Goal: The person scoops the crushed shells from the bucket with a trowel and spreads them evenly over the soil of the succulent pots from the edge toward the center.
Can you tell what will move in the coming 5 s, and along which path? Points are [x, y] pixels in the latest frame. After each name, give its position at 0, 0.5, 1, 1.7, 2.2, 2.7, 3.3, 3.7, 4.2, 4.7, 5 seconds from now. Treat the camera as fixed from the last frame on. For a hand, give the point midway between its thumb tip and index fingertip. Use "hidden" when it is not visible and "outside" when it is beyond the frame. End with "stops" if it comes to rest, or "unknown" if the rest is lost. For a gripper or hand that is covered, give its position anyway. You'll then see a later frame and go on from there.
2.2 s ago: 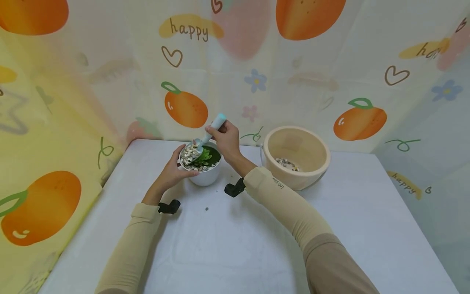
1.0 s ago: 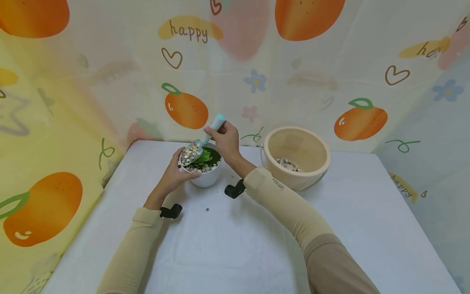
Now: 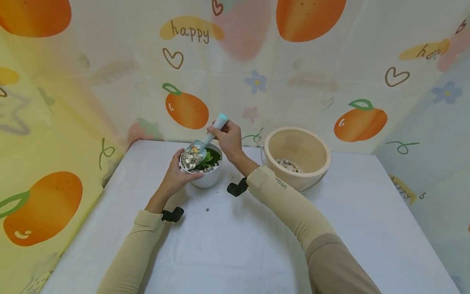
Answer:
light blue trowel: [206, 141] [207, 140] [208, 139] [208, 138] [208, 138] [209, 136] [209, 136] [210, 135] stops

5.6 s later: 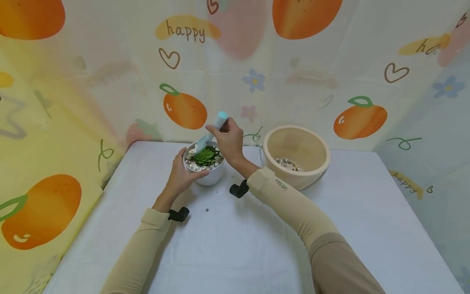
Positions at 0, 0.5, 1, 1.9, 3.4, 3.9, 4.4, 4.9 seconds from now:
light blue trowel: [209, 134] [209, 135] [210, 135] [213, 131] [225, 129] [239, 126] [255, 123] [268, 121]
left hand: [194, 159] [192, 158] [195, 158] [195, 157] [194, 157] [194, 157] [193, 157] [196, 148]
right hand: [207, 125] [207, 126] [208, 125] [212, 121] [228, 116] [243, 111] [261, 108] [276, 106]

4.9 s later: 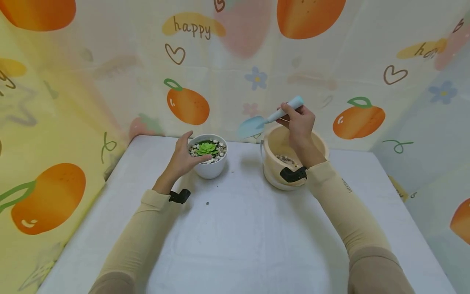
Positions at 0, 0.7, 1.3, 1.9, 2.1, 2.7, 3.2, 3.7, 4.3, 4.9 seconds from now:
light blue trowel: [270, 118] [294, 117] [309, 122] [304, 133] [300, 137] [296, 145] [293, 145] [287, 149] [287, 151] [291, 151]
left hand: [198, 143] [220, 133] [242, 133] [258, 143] [262, 145] [268, 147] stops
right hand: [278, 104] [304, 103] [317, 106] [304, 117] [297, 124] [291, 138] [288, 139] [281, 142] [280, 144] [284, 141]

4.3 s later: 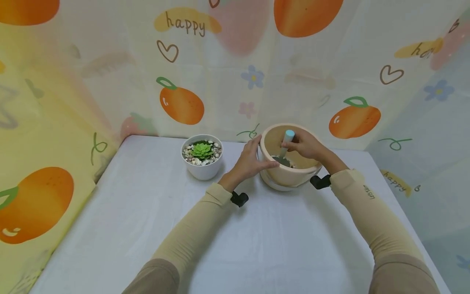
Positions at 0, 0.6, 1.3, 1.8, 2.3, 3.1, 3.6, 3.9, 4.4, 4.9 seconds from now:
light blue trowel: [283, 151] [288, 152] [285, 151] [284, 150] [291, 145] [294, 140] [303, 136] stops
right hand: [276, 145] [280, 141] [278, 140] [279, 141] [292, 133] [303, 126] [315, 123] [317, 121] stops

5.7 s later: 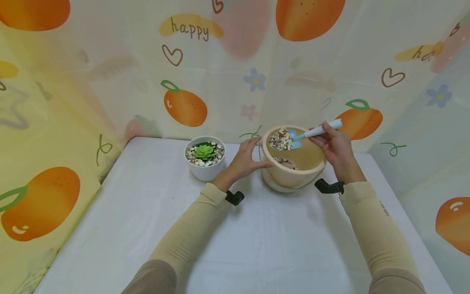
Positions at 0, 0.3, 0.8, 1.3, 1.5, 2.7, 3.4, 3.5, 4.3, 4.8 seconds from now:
light blue trowel: [304, 135] [302, 134] [300, 133] [291, 131] [287, 131] [261, 130] [246, 130] [243, 131] [227, 137] [223, 139]
left hand: [262, 150] [260, 150] [253, 148] [244, 147] [240, 146] [216, 144] unknown
right hand: [317, 123] [315, 122] [312, 121] [304, 120] [300, 120] [274, 119] [259, 118] [256, 119] [237, 126] [233, 127]

